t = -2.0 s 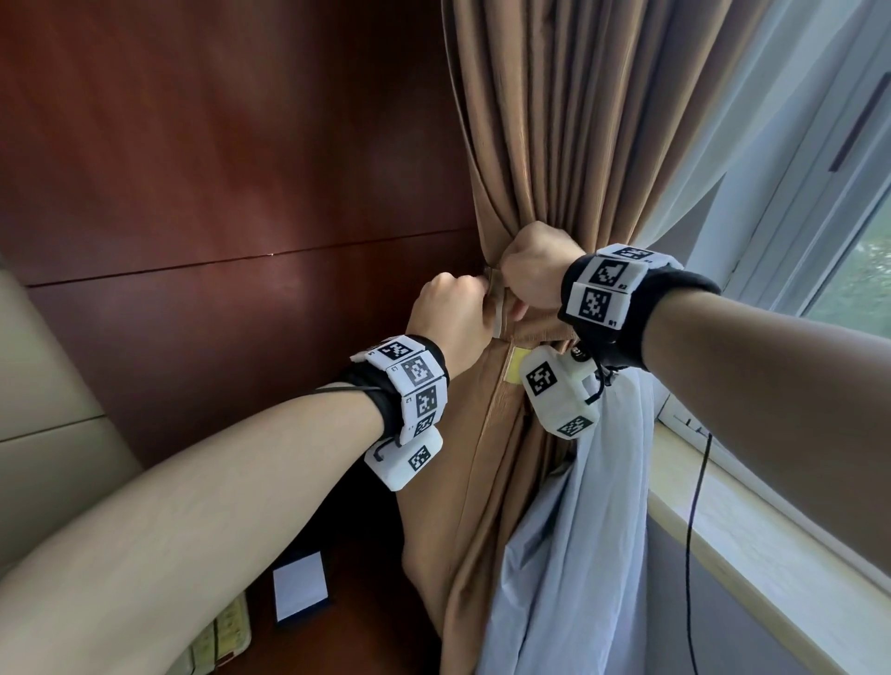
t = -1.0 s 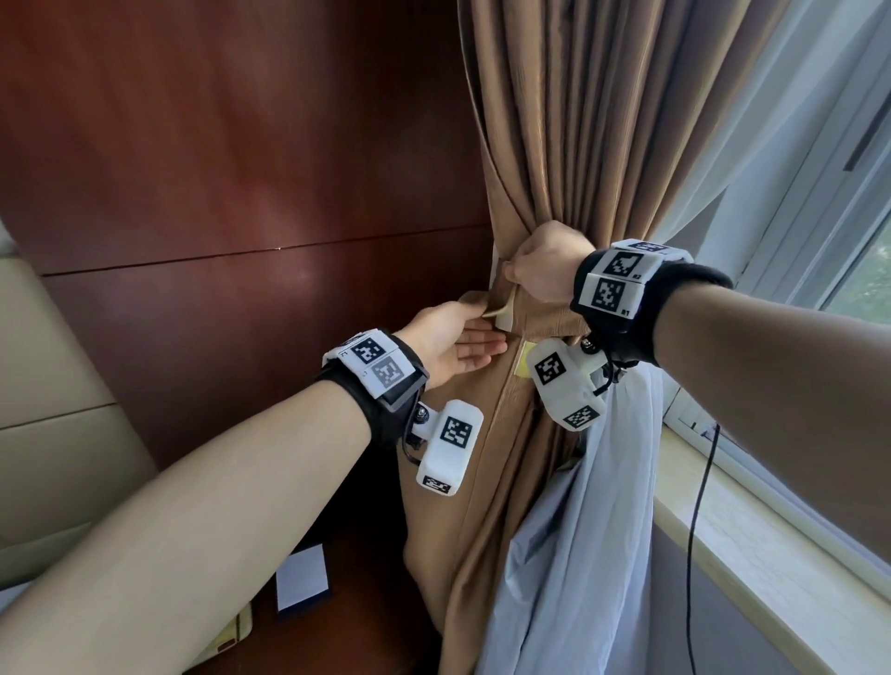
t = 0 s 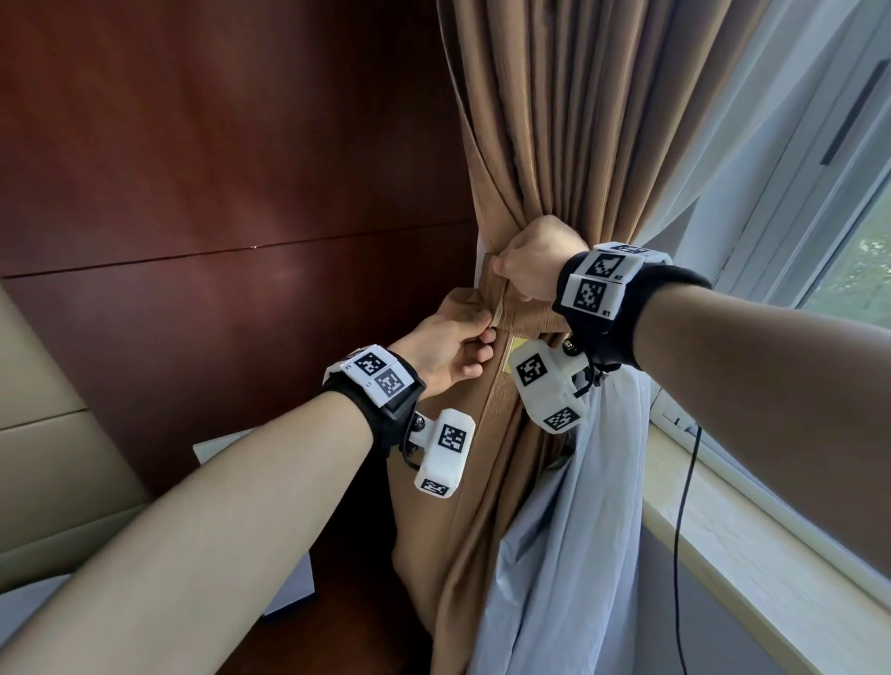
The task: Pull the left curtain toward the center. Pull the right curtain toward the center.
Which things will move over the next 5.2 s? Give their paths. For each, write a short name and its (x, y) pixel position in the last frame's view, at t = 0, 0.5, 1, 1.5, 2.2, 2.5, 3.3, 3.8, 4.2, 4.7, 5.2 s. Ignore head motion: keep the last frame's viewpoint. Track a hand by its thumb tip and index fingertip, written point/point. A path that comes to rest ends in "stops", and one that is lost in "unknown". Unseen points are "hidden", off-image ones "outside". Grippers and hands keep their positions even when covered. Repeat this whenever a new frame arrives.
tan fabric tieback: (526, 315) (529, 314) (532, 316) (531, 324) (542, 302) (530, 292) (536, 303) (530, 297) (557, 301) (516, 273) (516, 273)
pleated brown curtain bundle: (557, 192) (559, 192) (561, 195) (561, 197) (543, 203) (532, 203) (541, 224) (531, 227) (546, 226) (546, 199) (546, 199)
left hand: (487, 318)/(484, 323) (495, 318)/(485, 317) (493, 317)/(482, 316) (496, 324)/(485, 337) (583, 306)/(483, 271) (581, 301)/(484, 260) (552, 312)/(497, 257) (525, 296)/(488, 255) (530, 301)/(507, 264) (664, 337)/(630, 341) unknown
right hand: (502, 260)/(510, 274) (483, 276)/(506, 268) (493, 280)/(500, 265) (497, 271)/(506, 276) (650, 304)/(669, 294) (570, 326)/(582, 296) (536, 345)/(538, 294) (500, 317)/(533, 271) (511, 327)/(539, 303) (773, 415)/(804, 428) unknown

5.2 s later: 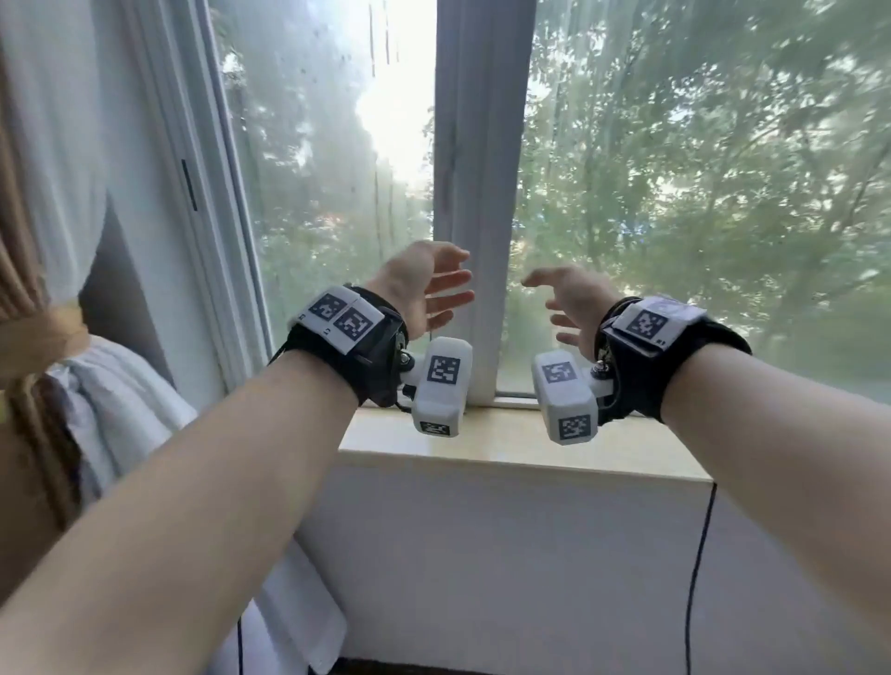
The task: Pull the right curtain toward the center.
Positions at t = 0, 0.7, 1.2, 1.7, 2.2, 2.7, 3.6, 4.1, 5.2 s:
left hand: (466, 261)/(470, 268) outside outside outside outside outside outside outside outside
right hand: (518, 283)/(538, 289) outside outside outside outside outside outside outside outside

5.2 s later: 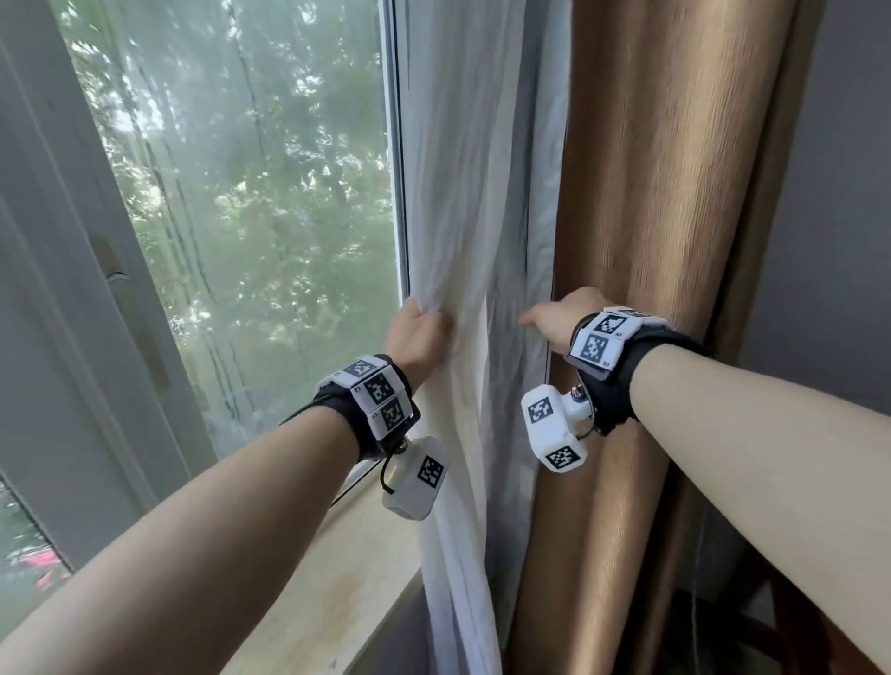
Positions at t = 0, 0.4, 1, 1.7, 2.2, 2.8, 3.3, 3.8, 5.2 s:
white sheer curtain: (452, 306) (420, 309) (381, 304) (408, 302) (409, 298) (414, 300) (415, 301) (416, 302) (415, 309)
brown curtain: (647, 278) (623, 281) stops
left hand: (455, 317)/(449, 326) (459, 339)/(446, 342) (459, 357)/(433, 312) (459, 357)/(457, 329) (447, 355)/(441, 341) (470, 360)/(458, 335) (467, 366)/(453, 348) (465, 365)/(451, 339) (469, 360)/(444, 331)
right hand: (524, 316)/(547, 327) (478, 309)/(490, 310) (431, 324)/(425, 317) (437, 326)/(446, 292) (436, 319)/(454, 301) (449, 337)/(437, 337) (448, 324)/(433, 317) (447, 317)/(462, 313) (446, 322)/(434, 319)

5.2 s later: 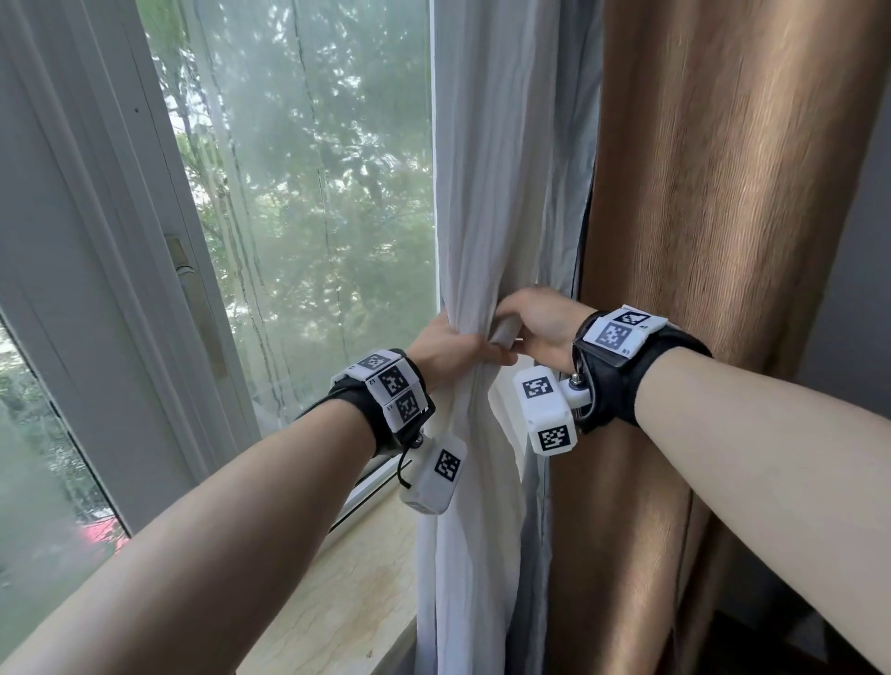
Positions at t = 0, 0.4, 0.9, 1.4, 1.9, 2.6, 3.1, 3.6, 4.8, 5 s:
left hand: (515, 361)/(487, 331) (518, 359)/(503, 338) (514, 342)/(493, 320) (501, 354)/(493, 334) (507, 346)/(497, 325) (524, 349)/(510, 331) (511, 362)/(499, 340) (518, 349)/(501, 328) (525, 354)/(499, 334) (514, 351)/(495, 334)
right hand: (492, 322)/(478, 319) (489, 317)/(490, 299) (473, 332)/(485, 315) (509, 287)/(511, 286) (485, 297)/(470, 298) (496, 297)/(477, 292) (495, 298)/(493, 290) (493, 301)/(480, 297) (502, 311)/(493, 297) (505, 315)/(493, 297)

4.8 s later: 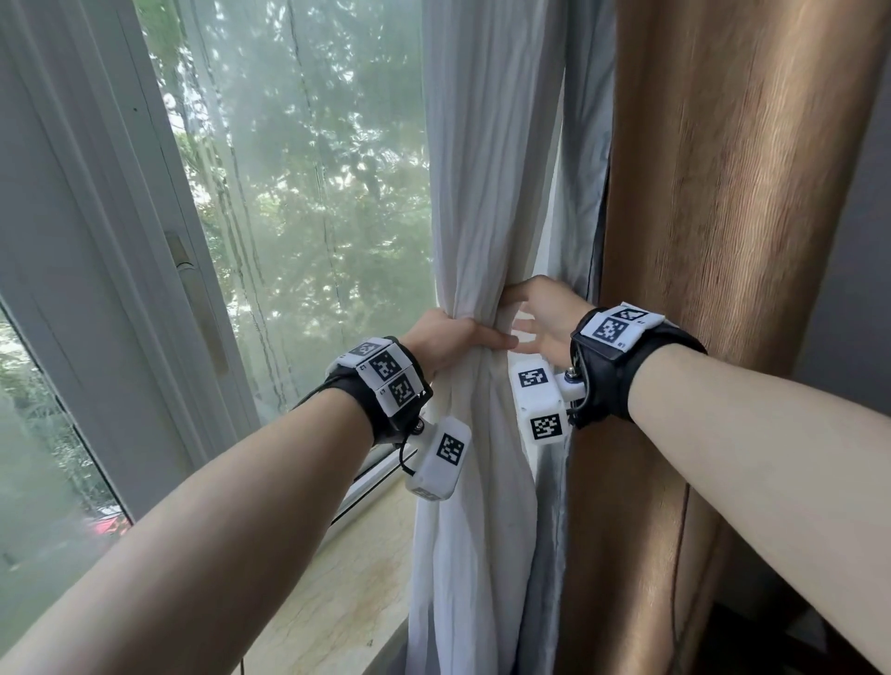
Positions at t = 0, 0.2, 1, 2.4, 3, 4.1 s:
right hand: (497, 305)/(489, 292) (500, 309)/(489, 292) (498, 310)/(488, 297) (501, 289)/(509, 284) (499, 295)/(505, 286) (506, 289)/(502, 306)

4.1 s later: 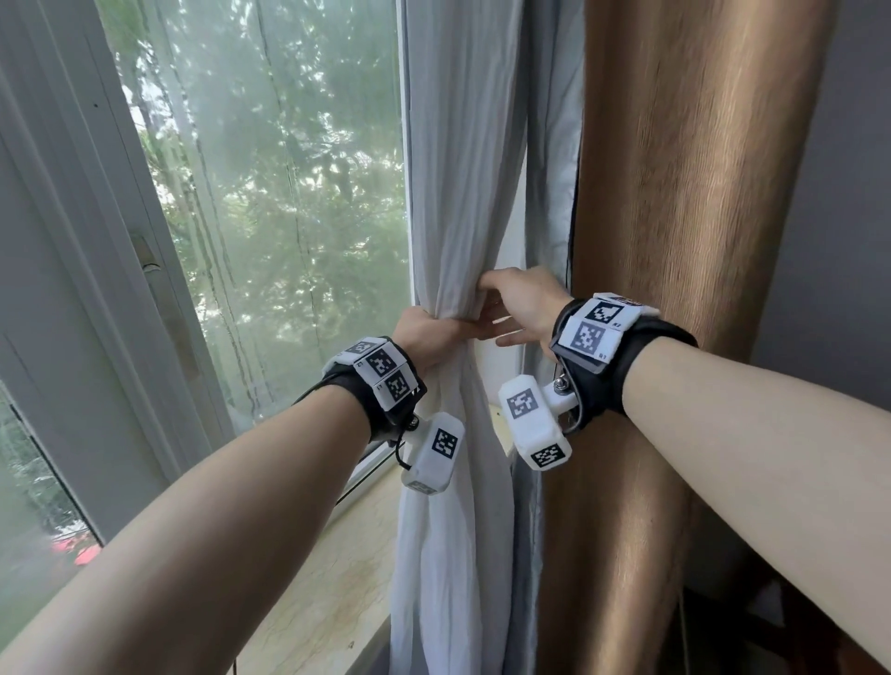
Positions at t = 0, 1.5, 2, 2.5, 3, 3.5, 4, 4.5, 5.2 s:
white sheer curtain: (450, 298) (438, 307) (432, 307) (425, 304) (435, 304) (430, 303) (434, 303) (433, 304) (427, 307)
gray curtain lining: (550, 237) (502, 252) (490, 248) (482, 247) (491, 246) (486, 247) (492, 243) stops
left hand: (496, 332)/(474, 321) (472, 342)/(460, 325) (475, 345)/(460, 324) (455, 351)/(447, 331) (472, 351)/(463, 330) (465, 348)/(455, 324) (477, 350)/(461, 329) stops
right hand: (479, 288)/(476, 305) (497, 293)/(488, 299) (465, 330)/(465, 311) (477, 300)/(471, 302) (463, 316)/(471, 298) (459, 305)/(463, 308) (473, 303)/(471, 288) (486, 311)/(467, 307) (478, 325)/(480, 316)

